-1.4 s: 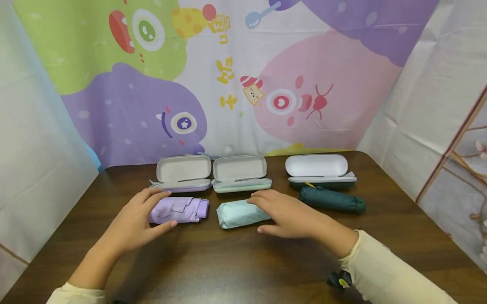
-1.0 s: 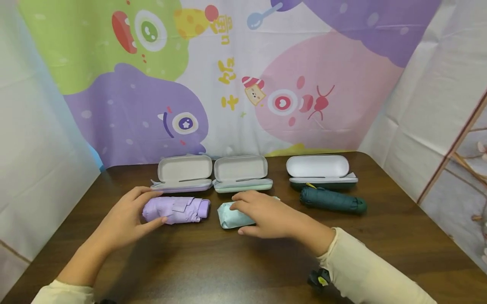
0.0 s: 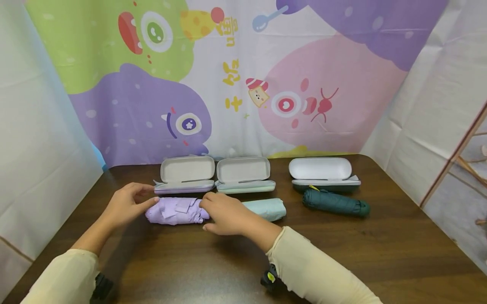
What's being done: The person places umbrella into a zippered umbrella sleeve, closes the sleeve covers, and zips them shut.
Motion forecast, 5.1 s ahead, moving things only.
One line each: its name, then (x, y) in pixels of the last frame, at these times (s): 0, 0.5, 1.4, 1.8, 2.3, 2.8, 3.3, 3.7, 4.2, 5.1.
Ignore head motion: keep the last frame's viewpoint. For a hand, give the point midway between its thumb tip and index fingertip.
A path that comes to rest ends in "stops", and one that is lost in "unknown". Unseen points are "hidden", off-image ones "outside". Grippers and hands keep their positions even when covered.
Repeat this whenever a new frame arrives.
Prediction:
lavender zippered umbrella case: (186, 176) (186, 176) (186, 175) (186, 176) (185, 179) (183, 181) (180, 182) (179, 183) (177, 185) (175, 196)
left hand: (159, 192) (158, 182) (162, 165) (162, 167) (160, 169) (161, 168) (158, 171) (156, 171) (154, 173) (152, 181)
right hand: (202, 213) (198, 210) (191, 211) (194, 214) (196, 214) (191, 216) (193, 217) (191, 218) (189, 217) (186, 203)

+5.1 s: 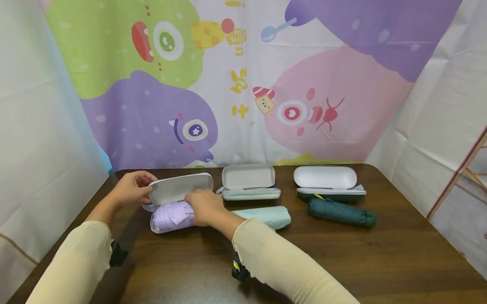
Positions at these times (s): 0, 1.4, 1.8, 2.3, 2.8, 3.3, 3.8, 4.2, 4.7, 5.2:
lavender zippered umbrella case: (181, 200) (182, 205) (182, 205) (181, 205) (181, 208) (180, 213) (180, 215) stops
left hand: (157, 185) (159, 189) (158, 189) (157, 189) (157, 201) (156, 208) (161, 212) (163, 214) (163, 217) (157, 209)
right hand: (191, 208) (190, 213) (193, 211) (207, 177) (203, 190) (203, 200) (206, 208) (206, 210) (206, 216) (206, 214)

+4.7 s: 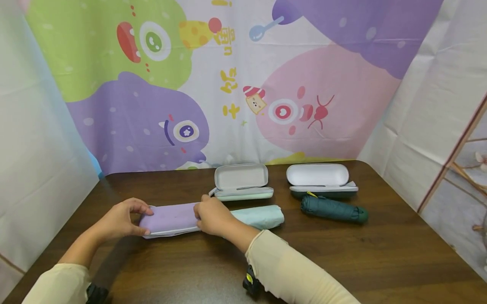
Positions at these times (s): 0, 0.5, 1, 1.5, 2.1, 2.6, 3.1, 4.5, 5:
lavender zippered umbrella case: (174, 220) (172, 220) (173, 220) (175, 214) (177, 212) (172, 212) (170, 216) (201, 201) (203, 197)
left hand: (155, 221) (149, 212) (157, 212) (158, 205) (163, 200) (159, 194) (158, 193) (187, 177) (195, 184)
right hand: (199, 218) (198, 216) (199, 214) (207, 210) (210, 201) (212, 204) (208, 203) (207, 207) (210, 203)

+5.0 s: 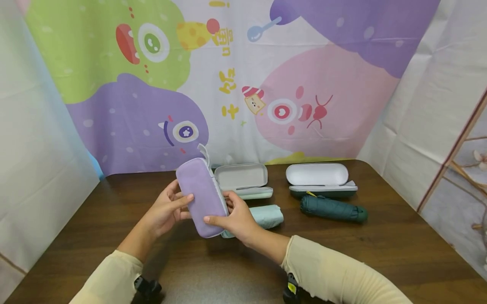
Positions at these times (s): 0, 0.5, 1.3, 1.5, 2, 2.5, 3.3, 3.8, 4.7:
lavender zippered umbrella case: (202, 198) (199, 202) (203, 207) (202, 208) (194, 198) (187, 188) (189, 183) (197, 181) (207, 184)
left hand: (194, 184) (191, 186) (196, 194) (195, 194) (187, 188) (178, 181) (179, 178) (166, 176) (180, 185)
right hand: (209, 203) (218, 189) (219, 191) (221, 195) (222, 202) (223, 206) (217, 212) (230, 200) (245, 186)

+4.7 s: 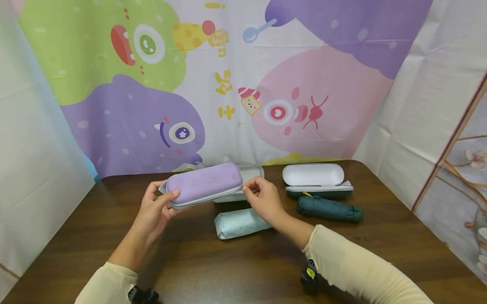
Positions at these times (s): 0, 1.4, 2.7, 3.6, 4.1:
lavender zippered umbrella case: (203, 185) (219, 179) (200, 184) (197, 190) (195, 187)
left hand: (176, 186) (196, 187) (204, 192) (183, 183) (178, 183)
right hand: (241, 187) (210, 204) (227, 198) (236, 198) (228, 207)

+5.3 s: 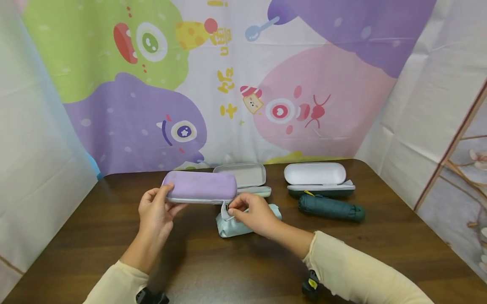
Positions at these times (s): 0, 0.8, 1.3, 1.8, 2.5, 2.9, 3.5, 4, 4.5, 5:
lavender zippered umbrella case: (199, 187) (171, 193) (156, 203) (157, 208) stops
left hand: (170, 185) (143, 190) (132, 199) (136, 208) (153, 195) (185, 187) (211, 175) (213, 170) (216, 170) (218, 171)
right hand: (228, 207) (255, 200) (270, 197) (271, 198) (265, 206) (256, 210) (243, 217) (241, 218) (244, 220) (250, 215)

